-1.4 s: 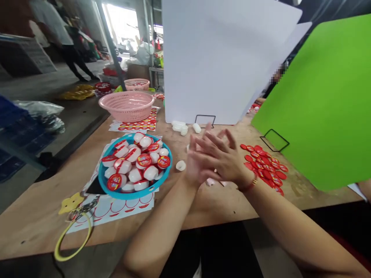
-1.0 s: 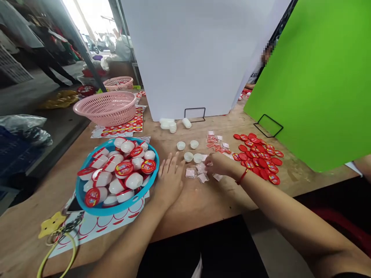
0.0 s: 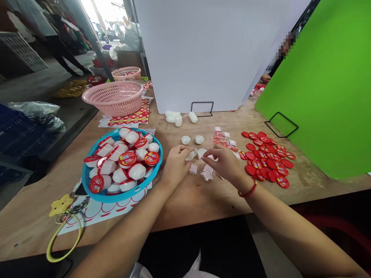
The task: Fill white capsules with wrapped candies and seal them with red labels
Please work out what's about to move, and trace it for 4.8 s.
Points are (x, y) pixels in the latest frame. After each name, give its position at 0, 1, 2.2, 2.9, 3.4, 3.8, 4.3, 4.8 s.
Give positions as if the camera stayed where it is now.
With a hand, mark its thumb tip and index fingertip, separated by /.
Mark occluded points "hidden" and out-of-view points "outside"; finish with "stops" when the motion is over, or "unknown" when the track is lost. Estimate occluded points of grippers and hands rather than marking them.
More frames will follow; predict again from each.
white capsule cup: (191, 155) (189, 163) (186, 163) (184, 161) (186, 158) (184, 158) (185, 159) (183, 163)
red labelled lid: hidden hidden hidden hidden hidden (243, 152) (236, 142) (187, 160)
pale pink candy packet: (209, 158) (193, 163) (190, 161) hidden hidden hidden hidden hidden
red wrapped candy: hidden hidden (195, 159) (190, 162) (191, 157) (186, 157) (187, 158) hidden
left hand: (188, 159)/(195, 149) (194, 168)/(193, 158) (195, 168)/(193, 157) (196, 166)/(193, 153) (193, 160)/(195, 151) (190, 158)/(188, 151) (191, 160)/(190, 151) (193, 161)/(191, 152)
right hand: (201, 157)/(201, 159) (199, 160)/(202, 159) (194, 158)/(197, 152) (190, 159)/(196, 154) (192, 162)/(192, 164) (236, 155)/(235, 147) (233, 146)/(232, 140) (187, 169)/(179, 159)

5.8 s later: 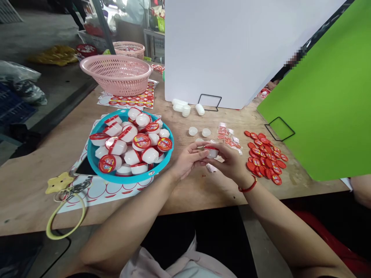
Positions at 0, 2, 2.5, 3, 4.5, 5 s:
right hand: (205, 160)/(206, 148) (117, 108)/(119, 108) (122, 107)/(117, 104) (156, 90)/(152, 94) (201, 146)/(202, 148) (223, 138)/(221, 135)

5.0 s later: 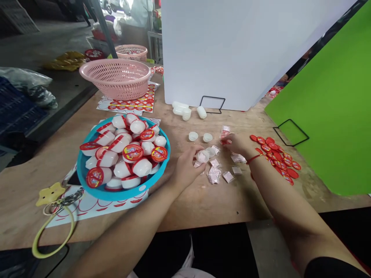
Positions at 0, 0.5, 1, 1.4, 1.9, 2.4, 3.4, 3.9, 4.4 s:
white capsule cup: (202, 157) (202, 159) (202, 162) (202, 161) (204, 164) (197, 157) (193, 153) (196, 153) (195, 157)
red labelled lid: hidden hidden hidden (265, 149) (218, 151) (197, 154) (194, 149) (201, 145) (195, 153)
red wrapped candy: (224, 141) (202, 157) (202, 162) (201, 159) (205, 161) hidden hidden hidden hidden
left hand: (204, 163)/(204, 152) (207, 166)/(201, 148) (207, 165)/(204, 160) (207, 165)/(205, 162) (210, 168)/(205, 166) (207, 160)/(191, 147) (194, 149)/(193, 147) (199, 148)/(201, 147) (198, 154)/(191, 148)
right hand: (226, 143)/(224, 140) (204, 154)/(204, 155) (209, 169)/(205, 164) (258, 158)/(259, 153) (220, 154)/(215, 149) (197, 167)/(191, 152) (198, 154)/(191, 144) (204, 146)/(197, 143) (195, 164)/(189, 150)

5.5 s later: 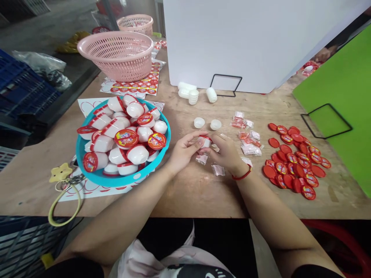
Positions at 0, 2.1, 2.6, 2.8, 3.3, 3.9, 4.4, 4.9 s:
white capsule cup: (217, 141) (217, 141) (217, 141) (217, 141) (213, 143) (198, 138) (195, 135) (205, 141)
red wrapped candy: hidden hidden hidden hidden hidden (236, 127) (223, 138) (212, 139)
left hand: (206, 141)/(207, 134) (192, 145)/(194, 127) (198, 142)/(200, 130) (198, 142)/(200, 129) (204, 151)/(206, 131) (201, 142)/(204, 131) (203, 141)/(197, 128) (212, 146)/(209, 132)

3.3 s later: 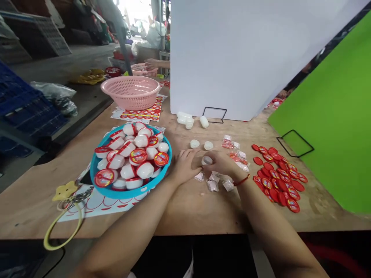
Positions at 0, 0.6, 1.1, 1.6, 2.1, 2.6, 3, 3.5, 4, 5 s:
white capsule cup: (207, 161) (194, 156) (192, 154) (200, 158) (198, 155) (196, 160) (197, 163) (198, 164) (197, 162) (193, 156)
red labelled lid: hidden hidden hidden hidden hidden hidden hidden (251, 179) (249, 177) (197, 158)
red wrapped candy: hidden (225, 147) (215, 156) (205, 157) (199, 155) (197, 160) (199, 165) (200, 166) (199, 164) (193, 154)
left hand: (200, 168)/(201, 150) (197, 159)/(198, 150) (198, 159)/(193, 148) (206, 163)/(203, 151) (201, 157)/(200, 149) (200, 156)/(194, 154) (203, 161)/(195, 157) (203, 160)/(200, 158) (200, 159)/(198, 156) (195, 155)/(194, 152)
right hand: (204, 165)/(204, 161) (226, 148)/(224, 150) (217, 160)/(215, 159) (208, 156)/(204, 155) (202, 156)/(200, 157) (199, 160)/(197, 159) (249, 175)/(247, 158) (255, 183)/(249, 178) (246, 177)/(243, 176) (196, 162)/(194, 148)

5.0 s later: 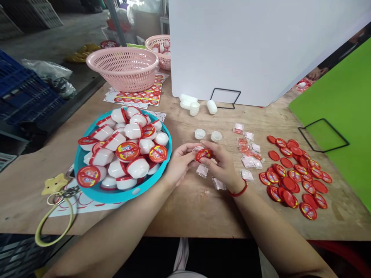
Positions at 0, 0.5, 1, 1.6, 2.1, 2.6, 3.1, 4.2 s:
white capsule cup: (198, 151) (200, 152) (203, 159) (213, 160) (210, 152) (209, 153) (206, 155) (153, 146)
red labelled lid: (203, 154) (205, 151) (206, 156) (214, 154) (208, 146) (205, 149) (203, 150) (154, 140)
left hand: (201, 150)/(200, 146) (203, 151)/(203, 144) (211, 162)/(204, 151) (209, 158)/(209, 155) (211, 162)/(205, 150) (210, 158)/(203, 154) (203, 153)/(196, 156) unknown
right hand: (201, 158)/(200, 142) (208, 153)/(202, 137) (199, 180)/(197, 157) (212, 164)/(207, 164) (213, 156)/(207, 149) (214, 154)/(205, 147) (209, 158)/(202, 150) (154, 156)/(157, 139)

